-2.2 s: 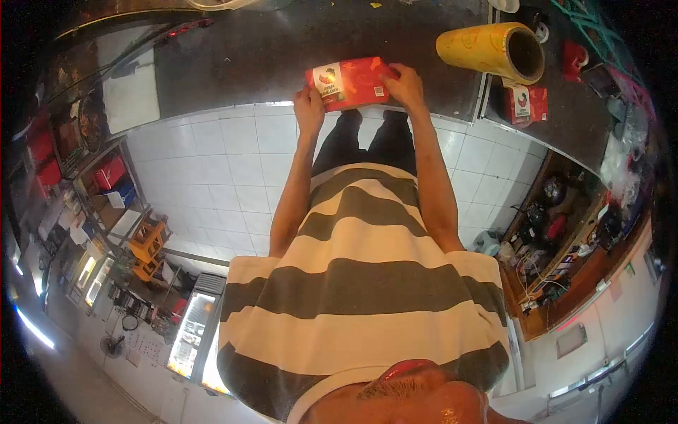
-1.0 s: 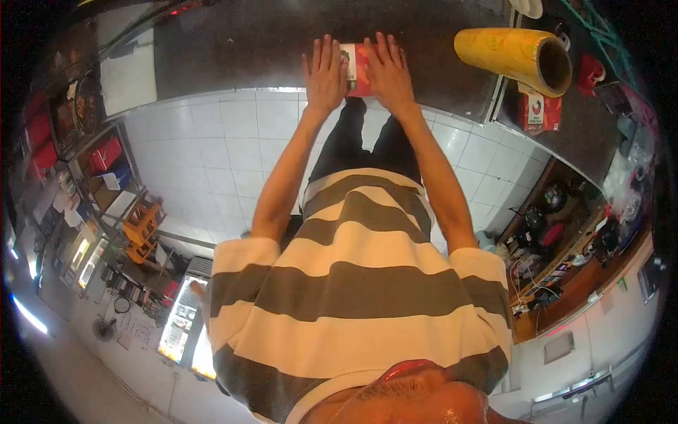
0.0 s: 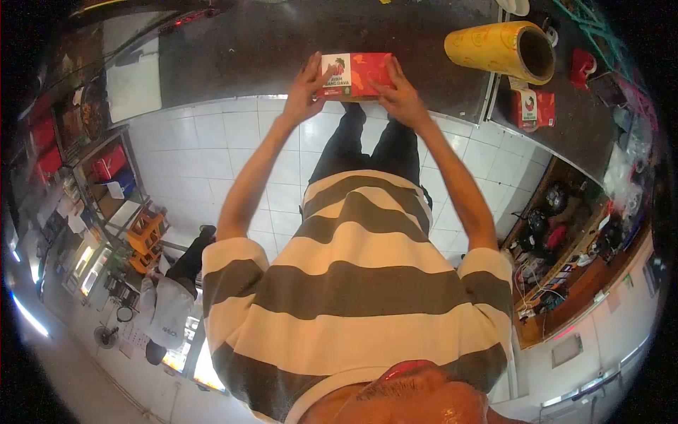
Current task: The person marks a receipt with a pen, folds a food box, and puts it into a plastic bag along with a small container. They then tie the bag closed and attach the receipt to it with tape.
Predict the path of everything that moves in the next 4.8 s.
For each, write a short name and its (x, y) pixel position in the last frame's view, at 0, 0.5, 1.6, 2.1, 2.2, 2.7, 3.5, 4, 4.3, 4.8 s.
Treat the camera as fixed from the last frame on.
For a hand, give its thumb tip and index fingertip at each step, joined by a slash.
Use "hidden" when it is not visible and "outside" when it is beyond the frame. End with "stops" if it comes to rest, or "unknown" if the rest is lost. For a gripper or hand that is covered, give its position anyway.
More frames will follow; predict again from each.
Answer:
red food box with white label: (355, 76) (360, 69) (366, 51) (365, 47) (365, 47) (364, 43) (368, 44) (371, 49) (470, 125) (550, 115)
left hand: (328, 97)/(340, 70) (354, 92)/(364, 79) (369, 75)/(375, 59) (371, 73)/(367, 49) (369, 73)/(363, 48) (363, 68)/(349, 39) (365, 71)/(352, 40) (366, 81)/(356, 33) (470, 161)/(467, 112) (545, 143)/(556, 106)
right hand: (381, 98)/(368, 80) (446, 101)/(448, 89) (544, 71)/(543, 78) (440, 79)/(439, 88) (389, 70)/(388, 77) (381, 70)/(380, 76) (375, 65)/(382, 71) (418, 121)/(424, 119) (487, 174)/(489, 174) (563, 196)/(562, 194)

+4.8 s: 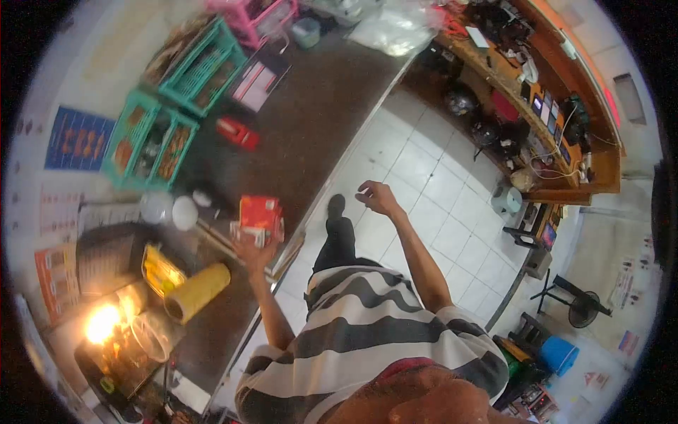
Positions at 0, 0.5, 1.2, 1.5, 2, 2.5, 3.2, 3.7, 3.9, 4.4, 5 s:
clear plastic bag: (390, 29) (390, 29) (406, 9) (419, 8) (425, 15) (419, 24) (443, 14) (422, 21) (402, 42) (383, 103) (365, 119)
left hand: (277, 240)/(240, 226) (331, 88)/(305, 75) (430, 16)/(420, 13) (432, 3)/(429, 2) outside (440, 6)/(439, 4) outside outside (402, 18)/(399, 20) (391, 109)/(404, 115) (365, 120)/(362, 118)
right hand: (360, 196)/(364, 191) (424, 27)/(427, 27) outside outside (435, 10)/(429, 5) (433, 22)/(433, 24) outside outside outside (388, 40)/(387, 37) (371, 66)/(365, 55)

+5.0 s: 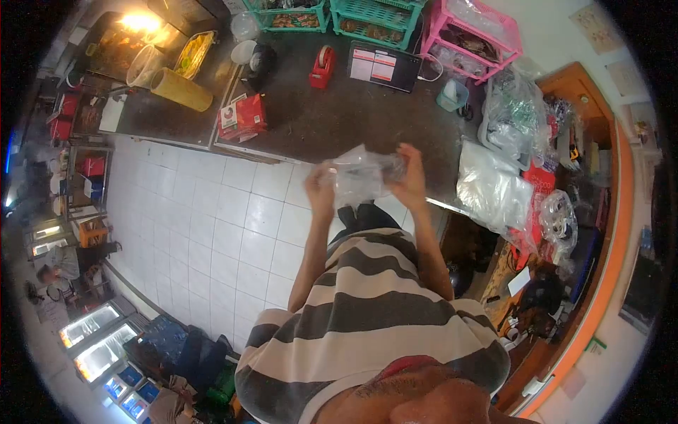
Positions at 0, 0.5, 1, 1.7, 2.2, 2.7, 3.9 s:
red food box with white label: (243, 116) (243, 116) (243, 116) (243, 116) (243, 116) (257, 108) (351, 144)
clear plastic bag: (360, 177) (366, 147) (377, 143) (334, 136) (273, 134) (223, 154) (349, 145)
left hand: (331, 173)/(334, 169) (336, 150)/(341, 156) (334, 131)/(338, 135) (289, 135)/(296, 130) (229, 156)/(236, 150) (214, 178)/(211, 170) (321, 144)/(325, 141)
right hand: (392, 161)/(402, 151) (384, 150)/(389, 142) (424, 144)/(430, 130) (385, 120)/(378, 119) (316, 102)/(316, 99) (246, 122)/(240, 100) (346, 158)/(338, 126)

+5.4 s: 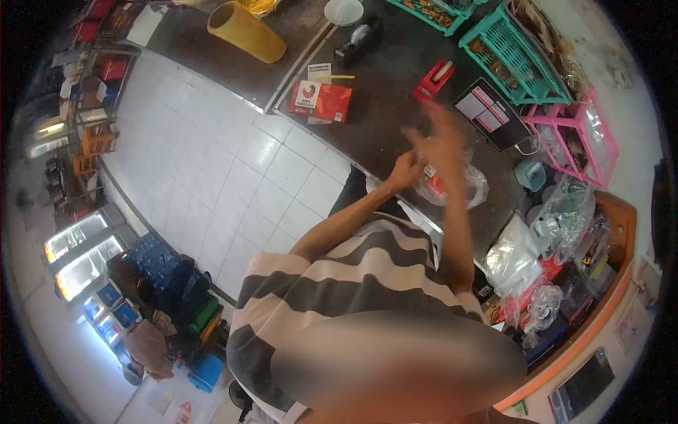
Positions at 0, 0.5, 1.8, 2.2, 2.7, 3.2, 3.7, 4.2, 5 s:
red food box with white label: (321, 101) (336, 89) (465, 192) (472, 190) (450, 180) (435, 184) (439, 173) stops
clear plastic bag: (451, 183) (445, 172) (459, 186) (476, 198) (479, 201) (439, 193) (470, 193) stops
left hand: (430, 159)/(428, 156) (411, 170)/(409, 158) (450, 169)/(449, 172) (460, 173)/(464, 172) (441, 195)/(442, 197) (384, 234)/(387, 237) (438, 162)/(438, 166) (459, 168)/(452, 165) (447, 180)/(442, 172)
right hand: (413, 131)/(428, 104) (335, 110)/(334, 69) (471, 202)/(489, 200) (501, 217)/(509, 209) (426, 181)/(436, 164) (415, 194)/(426, 168) (521, 229)/(518, 208) (564, 257)/(565, 255) (551, 240)/(552, 240)

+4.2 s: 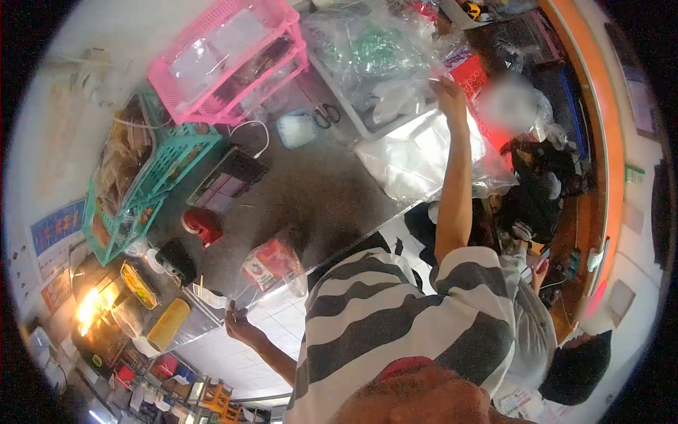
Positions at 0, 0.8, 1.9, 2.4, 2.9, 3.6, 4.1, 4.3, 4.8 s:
clear plastic bag: (271, 268) (271, 272) (269, 274) (244, 301) (236, 324) (238, 310) (242, 304) (236, 312) (256, 279)
small clear plastic packet: (398, 102) (390, 102) (441, 80) (228, 287) (236, 307) hidden hidden hidden hidden
left hand: (228, 314)/(233, 304) (235, 325)/(235, 316) (229, 324)/(228, 312) (233, 317)/(231, 312) (234, 326)/(230, 320) (235, 330)/(228, 318) (229, 326)/(224, 318) (243, 324)/(235, 318) (279, 271)/(274, 262)
right hand: (432, 87)/(434, 81) (406, 97)/(406, 94) (451, 74)/(453, 73) (249, 303)/(245, 292) (248, 308)/(243, 297) (290, 257)/(294, 241) (266, 295)/(259, 287) (243, 323)/(233, 312) (274, 320)/(260, 312)

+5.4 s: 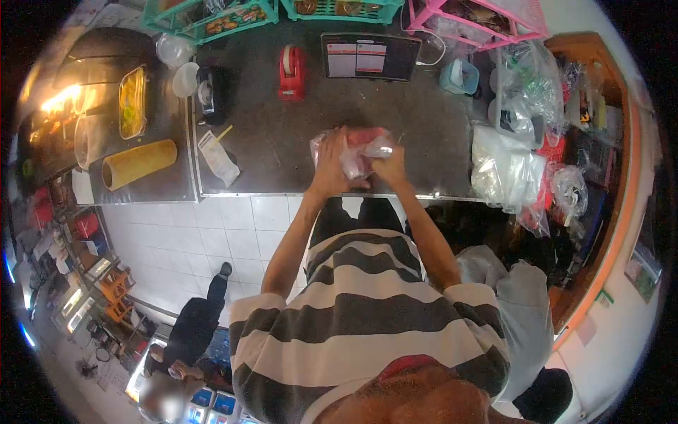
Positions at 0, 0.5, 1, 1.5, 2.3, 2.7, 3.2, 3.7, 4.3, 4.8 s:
red food box with white label: (353, 148) (353, 148) (354, 199) (323, 227) (316, 261) (339, 216) (372, 203) (319, 152) (325, 155) (325, 155)
clear plastic bag: (354, 155) (355, 156) (349, 210) (325, 247) (321, 280) (323, 225) (371, 211) (318, 152) (324, 155) (326, 156)
left hand: (364, 172)/(361, 142) (378, 155)/(373, 135) (357, 229)/(355, 217) (232, 277)/(260, 290) (214, 348)/(240, 352) (196, 208)/(218, 219) (394, 238)/(392, 219) (311, 135)/(319, 136) (334, 150)/(335, 153) (329, 148)/(335, 146)
right hand: (363, 161)/(367, 144) (353, 227)/(345, 216) (367, 174)/(348, 179) (374, 248)/(352, 189) (354, 255)/(329, 206) (368, 245)/(356, 159) (384, 221)/(404, 160) (359, 178)/(360, 157) (347, 84)/(351, 60) (348, 98)/(349, 75)

